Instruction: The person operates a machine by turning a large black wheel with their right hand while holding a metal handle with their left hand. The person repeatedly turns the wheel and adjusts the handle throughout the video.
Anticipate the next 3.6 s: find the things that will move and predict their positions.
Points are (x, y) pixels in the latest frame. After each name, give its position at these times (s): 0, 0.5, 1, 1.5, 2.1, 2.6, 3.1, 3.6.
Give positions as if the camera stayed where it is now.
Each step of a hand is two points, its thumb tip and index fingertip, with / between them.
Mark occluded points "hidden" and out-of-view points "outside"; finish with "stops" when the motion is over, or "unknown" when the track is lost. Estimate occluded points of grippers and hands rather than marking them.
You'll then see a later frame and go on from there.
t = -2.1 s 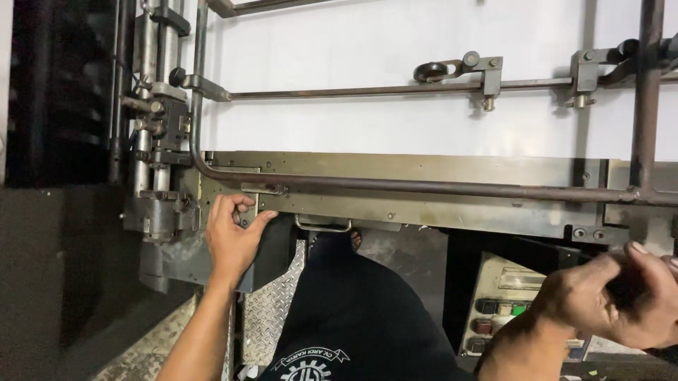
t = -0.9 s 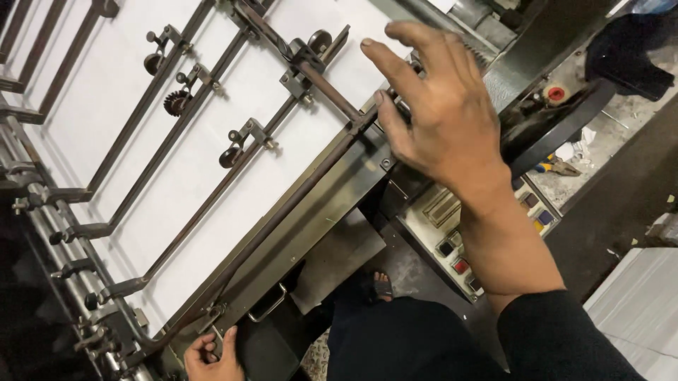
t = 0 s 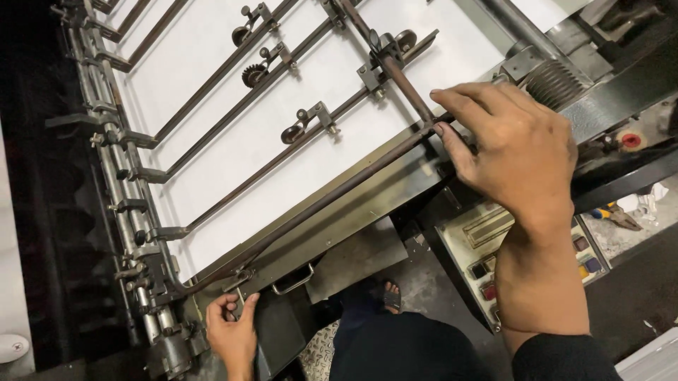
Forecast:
small metal lever handle: (239, 296) (237, 298) (238, 296) (238, 300) (233, 305) (228, 327) (228, 310) (236, 297)
left hand: (252, 296)/(234, 300) (251, 297)/(234, 302) (251, 296)/(234, 301) (250, 299)/(233, 305) (248, 302)/(225, 312) (242, 317)/(207, 322) (249, 302)/(231, 315) (254, 294)/(240, 308)
right hand: (437, 122)/(437, 91) (429, 123)/(428, 92) (433, 127)/(436, 110) (425, 131)/(426, 99) (443, 124)/(440, 109) unknown

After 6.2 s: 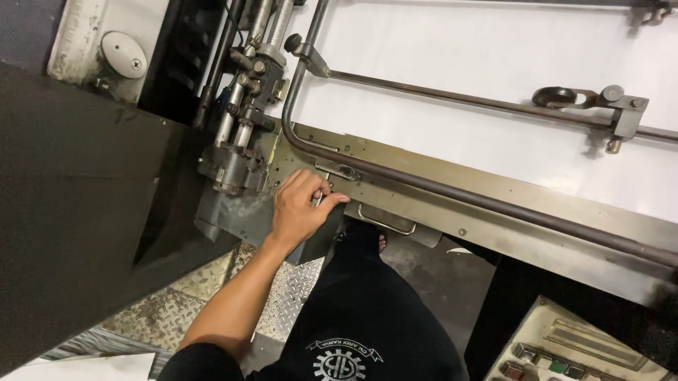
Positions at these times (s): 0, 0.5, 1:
small metal lever handle: (322, 186) (326, 184) (333, 176)

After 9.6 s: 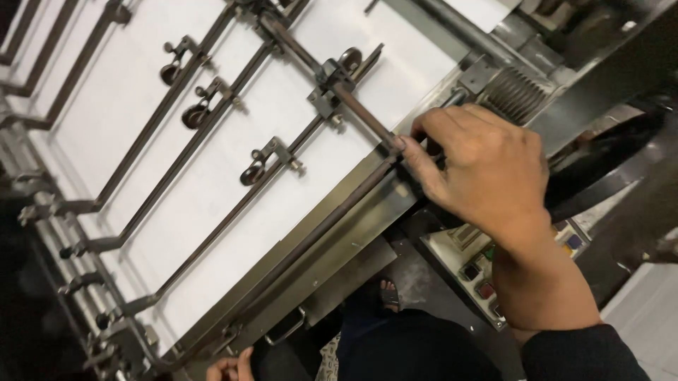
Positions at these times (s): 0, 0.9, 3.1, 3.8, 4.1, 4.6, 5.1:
right hand: (407, 137)/(428, 136) (418, 139)/(432, 137) (422, 127)/(434, 124) (421, 151)/(435, 142) (420, 156)/(433, 146) (413, 157)/(431, 147) (409, 155)/(437, 149)

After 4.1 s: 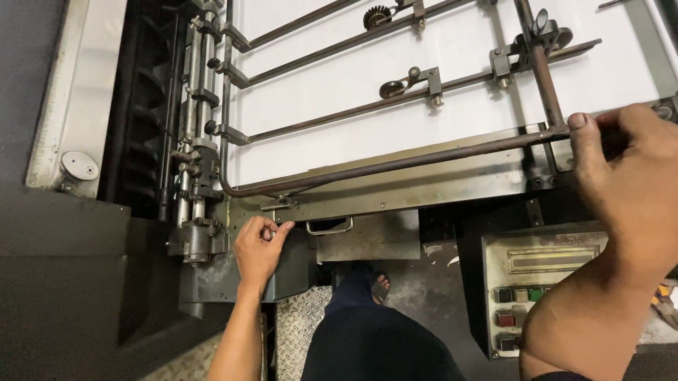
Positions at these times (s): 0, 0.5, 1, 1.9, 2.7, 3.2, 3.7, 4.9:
right hand: (585, 130)/(598, 133) (583, 122)/(602, 127) (582, 117)/(609, 130) (582, 129)/(598, 132) (594, 126)/(620, 137) (609, 131)/(626, 142) (603, 131)/(624, 146) (593, 131)/(622, 148)

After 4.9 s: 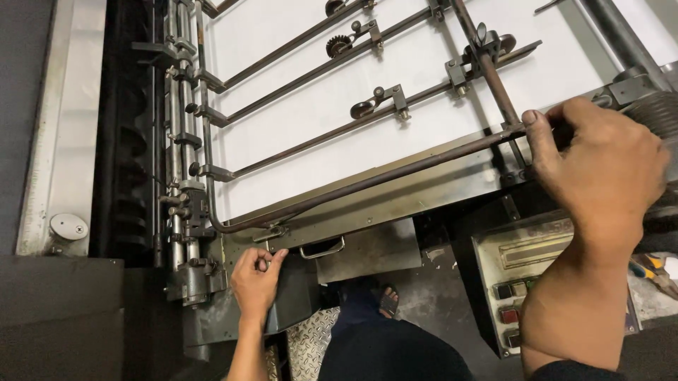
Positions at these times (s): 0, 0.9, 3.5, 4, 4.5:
small metal lever handle: (267, 248) (267, 246) (253, 257) (257, 252) (261, 248)
left hand: (283, 251)/(268, 262) (283, 251)/(268, 262) (273, 257)/(254, 269) (275, 252)/(258, 265) (276, 251)/(260, 262)

